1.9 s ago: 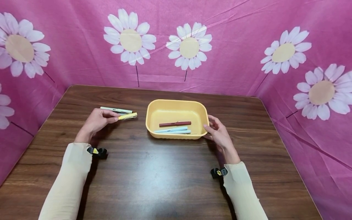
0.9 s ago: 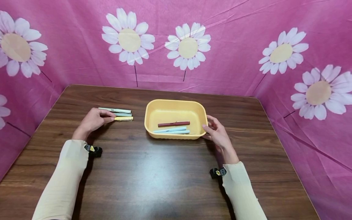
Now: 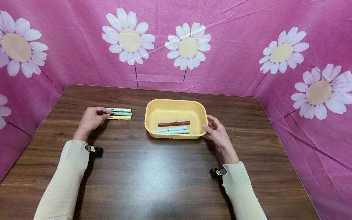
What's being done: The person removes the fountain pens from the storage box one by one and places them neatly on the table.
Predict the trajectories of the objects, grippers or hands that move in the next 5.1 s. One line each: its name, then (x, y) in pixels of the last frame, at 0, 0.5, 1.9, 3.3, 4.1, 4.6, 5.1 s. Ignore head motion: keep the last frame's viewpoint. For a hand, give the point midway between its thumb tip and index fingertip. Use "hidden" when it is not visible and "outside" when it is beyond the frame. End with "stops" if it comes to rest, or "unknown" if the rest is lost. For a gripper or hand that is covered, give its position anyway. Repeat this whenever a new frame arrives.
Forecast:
left hand: (112, 114) (110, 112) (144, 110) (175, 116) (178, 120) (175, 125) (176, 121)

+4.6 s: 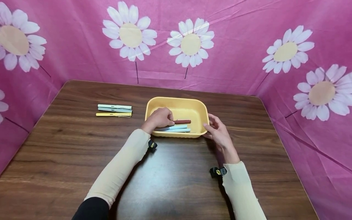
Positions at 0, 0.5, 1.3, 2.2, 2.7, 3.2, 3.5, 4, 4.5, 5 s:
dark red fountain pen: (177, 122) (177, 119) (178, 117) (175, 114) (165, 109) (153, 109) (146, 110) (135, 110) (126, 115) (119, 118)
left hand: (176, 123) (177, 120) (178, 118) (174, 113) (163, 108) (150, 108) (143, 108) (130, 110) (124, 113) (116, 116)

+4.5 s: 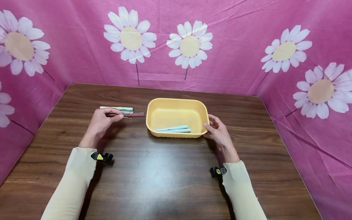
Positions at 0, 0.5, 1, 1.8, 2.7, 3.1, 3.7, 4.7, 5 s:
dark red fountain pen: (126, 115) (120, 118) (115, 119) (115, 117) stops
left hand: (125, 115) (118, 118) (113, 119) (111, 116) (119, 110) (141, 113) (157, 111) (175, 117) (178, 122)

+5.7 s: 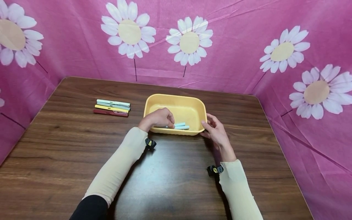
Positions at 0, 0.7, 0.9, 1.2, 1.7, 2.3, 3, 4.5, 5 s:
light blue fountain pen: (175, 125) (176, 123) (176, 121) (176, 119) (171, 113) (163, 108) (151, 109) (119, 115) (115, 115)
left hand: (177, 127) (179, 125) (180, 123) (180, 120) (175, 114) (167, 108) (154, 110) (120, 115) (117, 116)

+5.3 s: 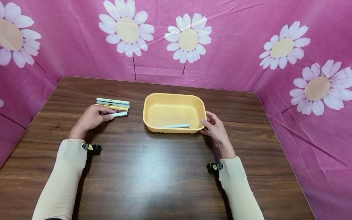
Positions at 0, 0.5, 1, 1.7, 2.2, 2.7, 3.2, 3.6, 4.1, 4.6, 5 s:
left hand: (116, 115) (116, 116) (114, 115) (118, 108) (143, 109) (155, 108) (170, 108) (173, 113) (176, 124) (173, 126) (175, 123)

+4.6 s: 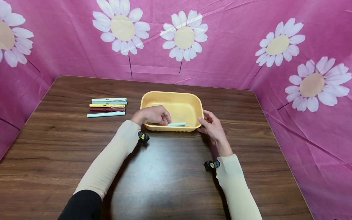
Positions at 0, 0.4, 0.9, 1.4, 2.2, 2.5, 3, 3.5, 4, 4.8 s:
pale mint-blue fountain pen: (171, 124) (172, 121) (173, 116) (172, 114) (164, 110) (159, 110) (146, 112) (132, 114) (125, 116) (108, 119)
left hand: (170, 125) (172, 122) (173, 117) (173, 114) (163, 111) (158, 111) (145, 112) (131, 114) (124, 117) (105, 120)

